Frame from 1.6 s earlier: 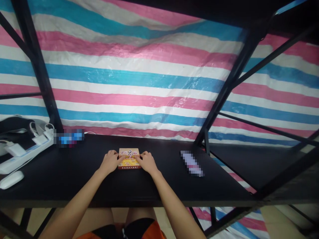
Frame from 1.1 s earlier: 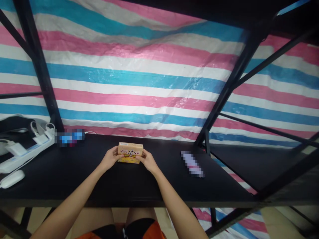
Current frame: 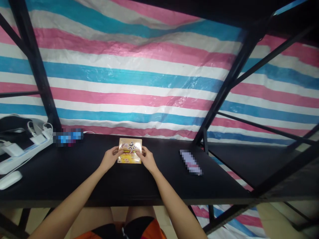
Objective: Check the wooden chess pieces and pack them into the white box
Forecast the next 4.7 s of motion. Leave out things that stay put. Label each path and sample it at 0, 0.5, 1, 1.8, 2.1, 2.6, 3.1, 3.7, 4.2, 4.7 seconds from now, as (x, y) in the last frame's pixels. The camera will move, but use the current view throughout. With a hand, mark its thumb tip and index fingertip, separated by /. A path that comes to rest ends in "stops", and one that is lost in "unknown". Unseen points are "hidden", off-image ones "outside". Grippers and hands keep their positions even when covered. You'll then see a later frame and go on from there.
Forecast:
printed chess box lid: (130, 151) (132, 154) (131, 141) (129, 165) (127, 163) (133, 151) (132, 152) stops
left hand: (124, 151)/(124, 148) (123, 150)/(123, 147) (122, 153)/(122, 150) (123, 151)/(120, 143) (121, 150)/(120, 145) (124, 154)/(122, 156) (125, 155)/(124, 157) (123, 152)/(123, 155) stops

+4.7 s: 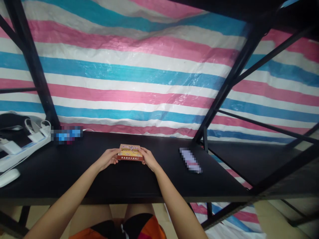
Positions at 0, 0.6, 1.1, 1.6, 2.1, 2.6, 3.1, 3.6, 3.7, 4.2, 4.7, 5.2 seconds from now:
printed chess box lid: (130, 152) (130, 148) (130, 157) (129, 154) (128, 154) (132, 131) (128, 142) stops
white box of chess pieces: hidden hidden (130, 149) (129, 153) (128, 157) stops
left hand: (122, 149)/(123, 152) (122, 151)/(122, 145) (119, 151)/(120, 149) (123, 151)/(121, 150) (124, 149)/(119, 157) (122, 128)/(123, 134) (121, 145)/(122, 144) (117, 148)/(120, 145) (117, 149)/(121, 146) (121, 149)/(122, 147) stops
right hand: (139, 148)/(137, 148) (138, 150)/(138, 147) (141, 154)/(138, 149) (138, 150)/(136, 153) (136, 150)/(136, 154) (138, 133)/(138, 129) (138, 145)/(135, 143) (140, 148)/(136, 146) stops

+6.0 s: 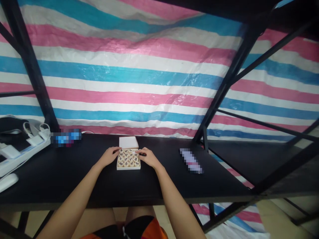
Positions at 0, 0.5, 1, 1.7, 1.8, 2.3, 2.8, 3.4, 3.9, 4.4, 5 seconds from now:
round wooden chess piece: hidden (138, 164) (138, 164) (138, 164) (138, 164) (138, 164) (138, 164) (138, 164) (138, 163) (144, 159) (143, 161)
right hand: (139, 156)/(135, 153) (145, 155)/(144, 154) (144, 156)/(141, 151) (137, 154)/(132, 153) (136, 155)/(130, 155) (137, 161)/(136, 158) (142, 153)/(141, 154) (143, 155)/(142, 156) (137, 164)/(136, 161) (146, 158)/(145, 159) (131, 166)/(132, 163)

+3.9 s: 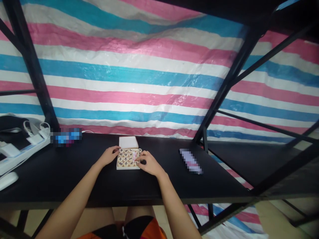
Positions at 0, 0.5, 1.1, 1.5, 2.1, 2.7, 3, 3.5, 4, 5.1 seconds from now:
round wooden chess piece: (137, 163) (144, 159) (142, 161) stops
round wooden chess piece: (132, 164) (132, 164) (131, 163) (143, 150) hidden hidden hidden hidden hidden hidden
round wooden chess piece: hidden hidden hidden hidden hidden hidden hidden (132, 155) (144, 149) hidden
right hand: (137, 164)/(135, 161) (145, 158)/(145, 159) (131, 165)/(131, 163) (142, 151)/(143, 151) (144, 150)/(139, 147) (146, 153)/(139, 149) (145, 153)/(142, 148) (134, 157)/(131, 155) (146, 154)/(144, 151) (133, 160)/(129, 157)

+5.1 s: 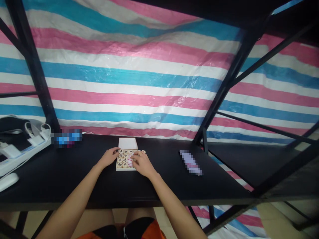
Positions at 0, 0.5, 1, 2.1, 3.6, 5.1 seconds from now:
round wooden chess piece: (132, 159) (147, 158) (145, 160) hidden hidden hidden
right hand: (133, 161)/(129, 158) (149, 161)/(147, 152) (147, 162)/(146, 152) (141, 154)/(140, 152) (129, 161)/(131, 158) (125, 157)/(123, 155)

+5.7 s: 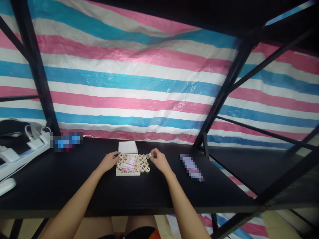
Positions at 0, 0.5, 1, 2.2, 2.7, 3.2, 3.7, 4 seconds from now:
round wooden chess piece: hidden hidden hidden hidden hidden (124, 156) (155, 159) (155, 169)
right hand: (151, 158)/(148, 155) (155, 162)/(150, 155) (154, 159)/(147, 153) (152, 168)/(151, 164) (151, 164)/(149, 161) (125, 159)/(126, 157) (155, 162)/(155, 157) (157, 172)/(154, 169)

